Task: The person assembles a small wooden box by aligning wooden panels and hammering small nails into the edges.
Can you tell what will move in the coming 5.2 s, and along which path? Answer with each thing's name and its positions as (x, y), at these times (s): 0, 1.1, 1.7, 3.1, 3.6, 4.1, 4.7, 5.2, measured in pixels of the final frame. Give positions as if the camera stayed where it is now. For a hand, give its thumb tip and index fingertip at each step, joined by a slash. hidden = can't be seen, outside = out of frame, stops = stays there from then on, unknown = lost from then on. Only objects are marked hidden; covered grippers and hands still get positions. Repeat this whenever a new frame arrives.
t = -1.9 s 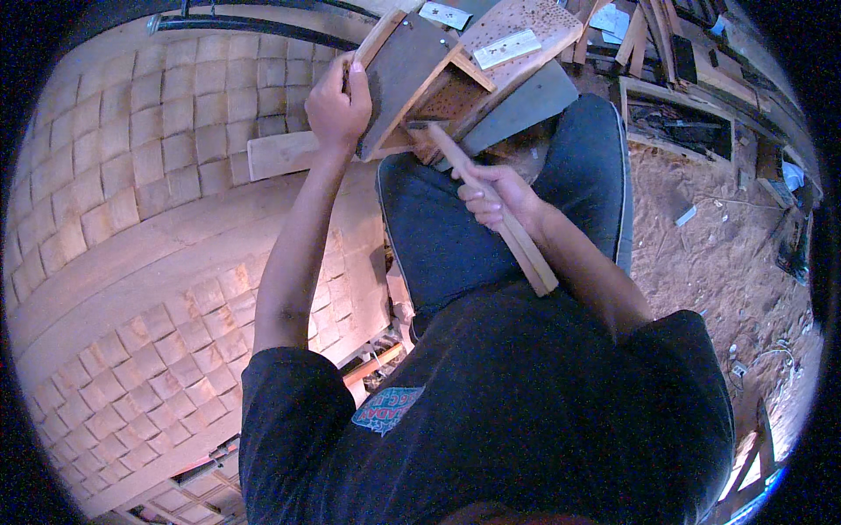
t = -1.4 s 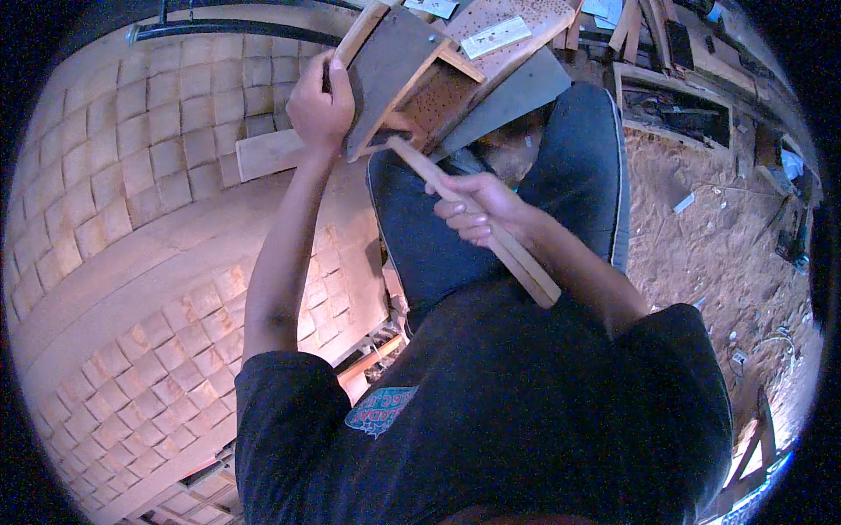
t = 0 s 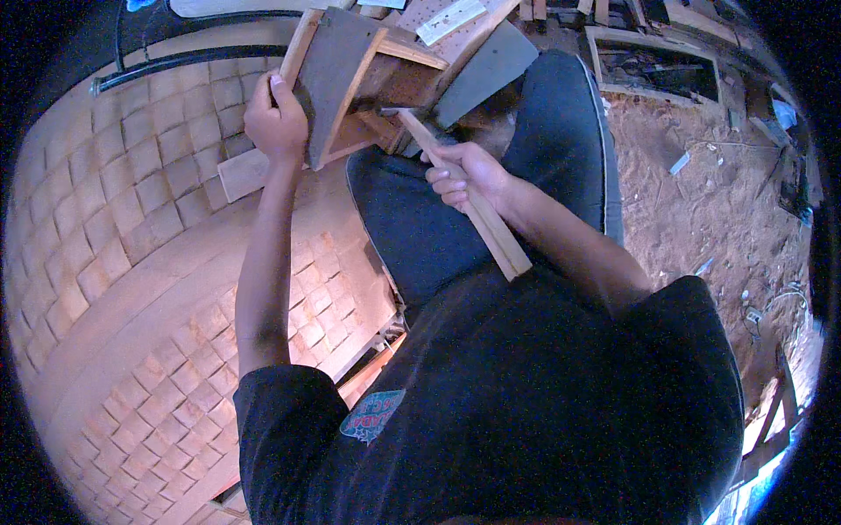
wooden-handled hammer: (457, 184) (441, 203) (444, 195) (527, 196) (632, 216) (629, 204) (558, 238) (394, 271)
open wooden box frame: (357, 81) (357, 83) (357, 83) (363, 71) (379, 91) (368, 78) stops
left hand: (279, 74)/(281, 69) (274, 75)/(276, 70) (277, 71)/(280, 70) (270, 61)/(282, 64) (286, 54)/(291, 71) (222, 179)/(254, 176) (485, 240)/(498, 215) (350, 258)/(376, 260)
right hand: (429, 148)/(421, 159) (418, 164)/(413, 176) (423, 157)/(414, 168) (509, 182)/(497, 187) (626, 215)/(618, 209) (628, 201)/(619, 204) (551, 255)/(548, 244) (487, 172)/(494, 168)

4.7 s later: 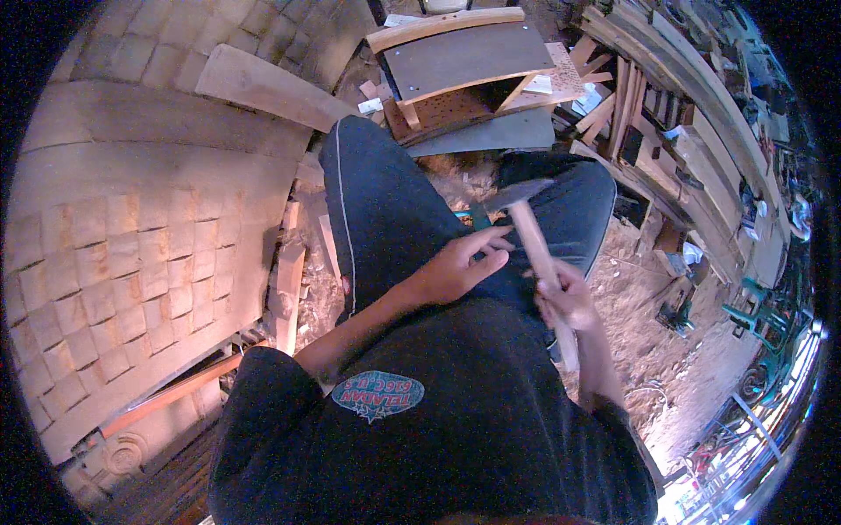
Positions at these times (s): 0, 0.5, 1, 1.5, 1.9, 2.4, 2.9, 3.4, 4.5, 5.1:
wooden-handled hammer: (544, 269) (371, 250) (360, 254) (333, 268) (325, 274) (339, 281) (313, 251) (318, 244) (362, 231) (373, 218)
left hand: (495, 249)/(502, 235) (328, 216)/(356, 230) (314, 219)/(338, 231) (271, 213)/(290, 220) (260, 209)/(281, 223) (269, 213)/(289, 226) (271, 195)/(288, 215) (275, 188)/(296, 209) (318, 195)/(339, 203) (333, 191)/(360, 202)
right hand: (537, 280)/(529, 273) (483, 201)/(483, 202) (469, 183)/(468, 182) (447, 163)/(448, 162) (454, 155)/(455, 155) (464, 152)/(465, 152) (470, 149)/(471, 148) (470, 149)/(471, 149) (452, 195)/(451, 195) (491, 155)/(494, 148)

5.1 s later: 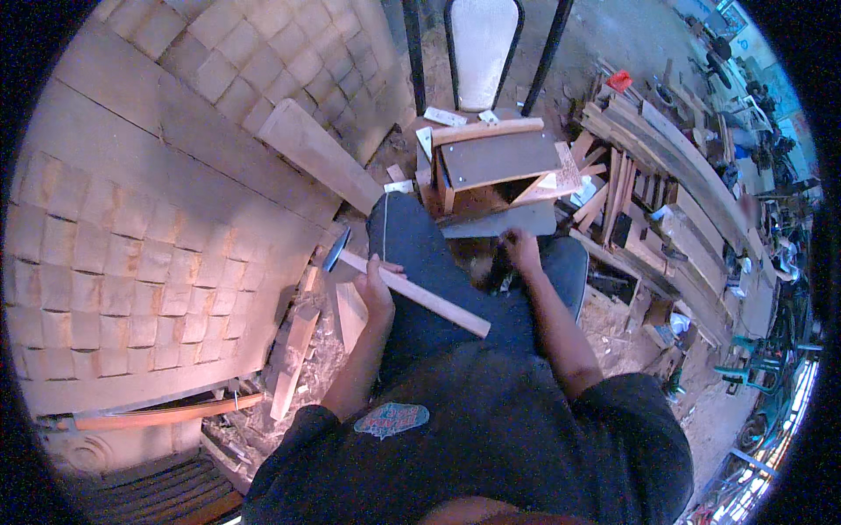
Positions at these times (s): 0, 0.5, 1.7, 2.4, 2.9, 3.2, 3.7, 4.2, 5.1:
wooden-handled hammer: (402, 285) (411, 289) (504, 248) (522, 251) (524, 252) (519, 259) (532, 285) (535, 285) (563, 299)
wooden panel with one dark face: (499, 159) (499, 159) (499, 159) (499, 159) (499, 159) (499, 159) (501, 157) (509, 149) (513, 258)
left hand: (371, 256)/(392, 269) (380, 262)/(395, 281) (474, 193)/(425, 132) (472, 192)/(428, 135) (472, 188)/(474, 165) (467, 182)/(479, 168) (479, 184)/(488, 156) (486, 171)/(499, 144) (481, 264)/(499, 248)
right hand: (500, 240)/(502, 234) (492, 230)/(494, 224) (499, 232)/(475, 231) (522, 240)/(497, 237) (524, 243)/(501, 240) (523, 266)/(504, 259) (537, 292)/(518, 288) (542, 292)/(520, 286) (562, 302)/(555, 294)

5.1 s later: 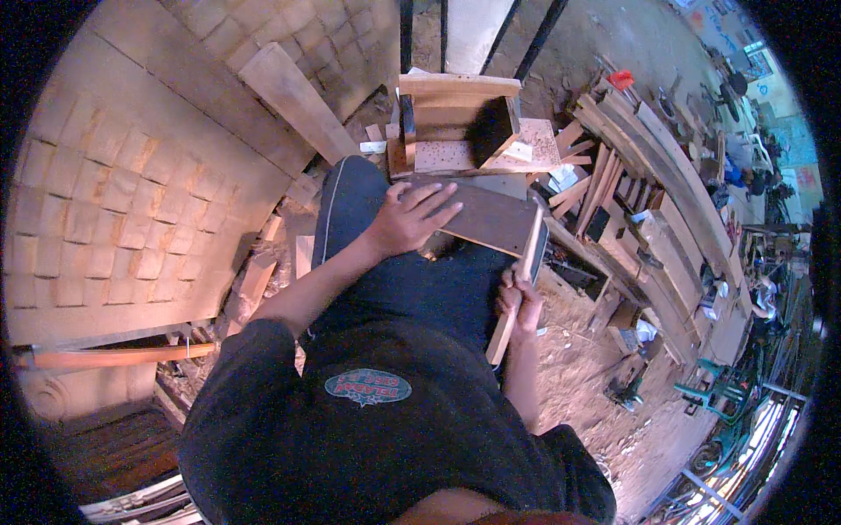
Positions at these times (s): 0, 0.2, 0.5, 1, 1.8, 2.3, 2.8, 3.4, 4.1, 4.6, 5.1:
wooden-handled hammer: (522, 273) (533, 281) (533, 278) (533, 275) (541, 273) (542, 276) (542, 274) (534, 261) (443, 171) (484, 178) (505, 206)
wooden panel with one dark face: (470, 217) (476, 218) (488, 179) (517, 17) (480, 85) (459, 100) (454, 78) (337, 23) (321, 201) (380, 250) (392, 255)
left hand: (436, 220)/(457, 205) (443, 222)/(463, 206) (451, 185)/(472, 168) (448, 34)/(482, 3) (444, 83)/(467, 74) (445, 92)/(445, 101) (438, 74)/(440, 79) (353, 49)/(350, 42) (354, 222)/(343, 200) (258, 223)/(266, 210) (419, 235)/(414, 236)
right hand: (520, 276)/(514, 267) (536, 278)/(529, 272) (536, 277)/(529, 270) (535, 276)/(526, 266) (545, 289)/(533, 274) (544, 292)/(534, 274) (545, 291)/(535, 277) (526, 267)/(520, 256) (407, 198)/(427, 180) (448, 225)/(468, 202) (487, 233)/(494, 229)

